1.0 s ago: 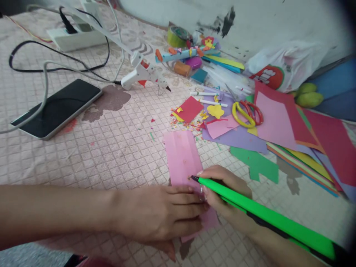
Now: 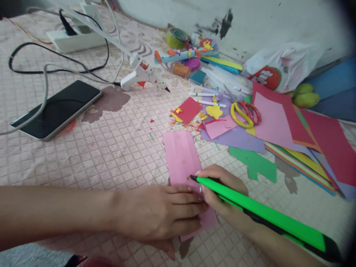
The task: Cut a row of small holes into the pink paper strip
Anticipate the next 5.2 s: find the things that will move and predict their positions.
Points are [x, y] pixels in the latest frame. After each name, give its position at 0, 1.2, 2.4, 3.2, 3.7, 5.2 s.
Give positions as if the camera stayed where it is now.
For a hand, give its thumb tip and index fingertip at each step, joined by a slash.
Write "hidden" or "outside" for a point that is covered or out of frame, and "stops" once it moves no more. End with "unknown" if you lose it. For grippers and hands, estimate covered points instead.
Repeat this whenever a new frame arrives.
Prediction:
green and black utility knife: [259, 213] [267, 207] [259, 209] [257, 212] [260, 212] [262, 216]
left hand: [182, 253]/[202, 226] [188, 188]/[196, 185] [186, 185]/[196, 170] stops
right hand: [203, 183]/[198, 179] [210, 179]/[206, 175] [205, 180]/[201, 178] stops

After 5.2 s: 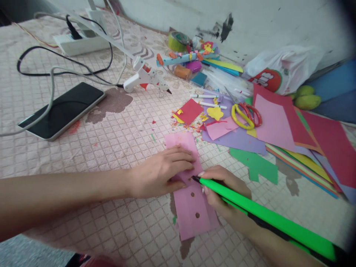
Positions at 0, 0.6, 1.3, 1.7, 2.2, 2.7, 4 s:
green and black utility knife: [263, 217] [274, 202] [263, 179] [271, 191] [272, 190] [269, 183] [269, 156]
left hand: [188, 185]/[198, 170] [188, 184]/[199, 169] [183, 168]/[196, 163] [190, 249]/[188, 241] [197, 246]/[201, 232] [186, 257]/[200, 234] [144, 114]/[139, 113]
right hand: [206, 183]/[202, 180] [221, 176]/[221, 170] [226, 165]/[219, 161] [223, 172]/[220, 163] [233, 168]/[229, 157] [233, 162]/[230, 150] [233, 140]/[228, 131]

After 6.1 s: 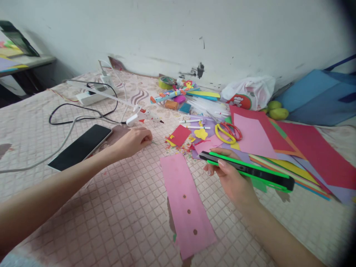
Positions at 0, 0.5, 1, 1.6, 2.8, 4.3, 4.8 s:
green and black utility knife: [246, 169] [250, 172] [259, 184] [249, 211] [235, 223] [230, 225] [233, 226]
left hand: [154, 142]/[154, 136] [178, 140]/[179, 133] [171, 146]/[165, 150] [188, 252]/[189, 240] outside/[197, 245] outside/[197, 245] outside/[197, 246]
right hand: [217, 160]/[214, 151] [222, 161]/[218, 153] [228, 172]/[222, 164] [209, 199]/[206, 185] [199, 202]/[192, 197] stops

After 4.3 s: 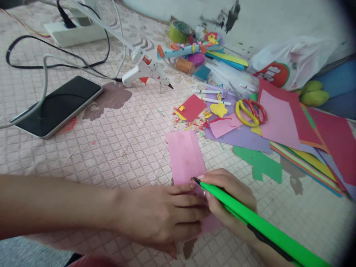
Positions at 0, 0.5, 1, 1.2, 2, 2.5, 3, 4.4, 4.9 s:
green and black utility knife: [257, 225] [261, 227] [260, 228] [262, 228] [264, 230] [264, 229] [278, 221] [288, 222] [280, 219]
left hand: [183, 255]/[201, 229] [182, 256]/[202, 231] [182, 249]/[201, 230] [183, 250]/[201, 229] [182, 251]/[201, 230] [184, 256]/[203, 230] [186, 257]/[204, 230] [171, 142]/[178, 135] [163, 126]/[168, 121]
right hand: [209, 190]/[202, 183] [209, 190]/[202, 183] [208, 191]/[201, 183] [211, 192]/[204, 184] [209, 190]/[202, 184] [209, 190]/[202, 184] [218, 186]/[214, 179] [226, 180]/[222, 172] [222, 183]/[218, 176]

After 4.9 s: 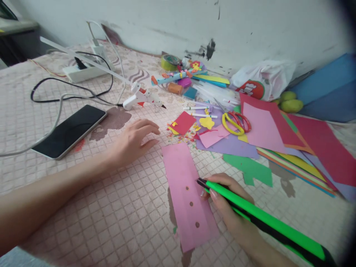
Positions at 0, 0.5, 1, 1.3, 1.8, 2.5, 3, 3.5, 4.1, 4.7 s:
green and black utility knife: [259, 217] [261, 218] [271, 196] [280, 197] [285, 199] [282, 194] [285, 192] [286, 211] [259, 236] [247, 229]
pink paper strip with holes: [187, 190] [187, 190] [187, 194] [189, 198] [190, 199] [190, 199] [190, 199] [190, 199] [189, 193] [188, 193]
left hand: [158, 141]/[162, 137] [163, 151]/[173, 150] [175, 206]/[189, 180] [174, 165]/[187, 163] [181, 136]/[188, 137] [184, 165]/[194, 166] [176, 143]/[187, 138] outside/[202, 256] outside/[208, 245] outside/[204, 244]
right hand: [212, 189]/[208, 183] [214, 189]/[210, 182] [228, 174]/[225, 165] [232, 172]/[230, 163] [235, 172]/[233, 165] [237, 170]/[238, 157] [245, 166]/[246, 155] [227, 183]/[221, 172] [206, 198]/[201, 194] [203, 198]/[197, 193]

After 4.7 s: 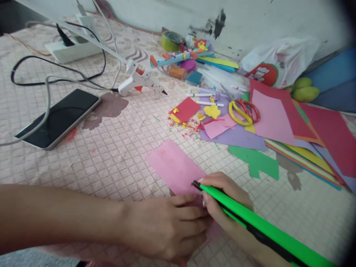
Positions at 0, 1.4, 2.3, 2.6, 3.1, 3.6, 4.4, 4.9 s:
green and black utility knife: [257, 227] [269, 228] [281, 215] [264, 180] [275, 193] [267, 202] [261, 200] [257, 200]
left hand: outside/[207, 237] outside/[208, 236] [196, 264]/[207, 244] [194, 259]/[205, 245] [197, 210]/[202, 206] [193, 192]/[201, 178] [188, 186]/[198, 180] [187, 186]/[196, 179]
right hand: [207, 192]/[201, 187] [212, 191]/[206, 188] [221, 180]/[218, 168] [217, 169]/[214, 157] [218, 180]/[214, 176] [209, 188]/[203, 186] [205, 186]/[198, 183] [201, 186]/[194, 183]

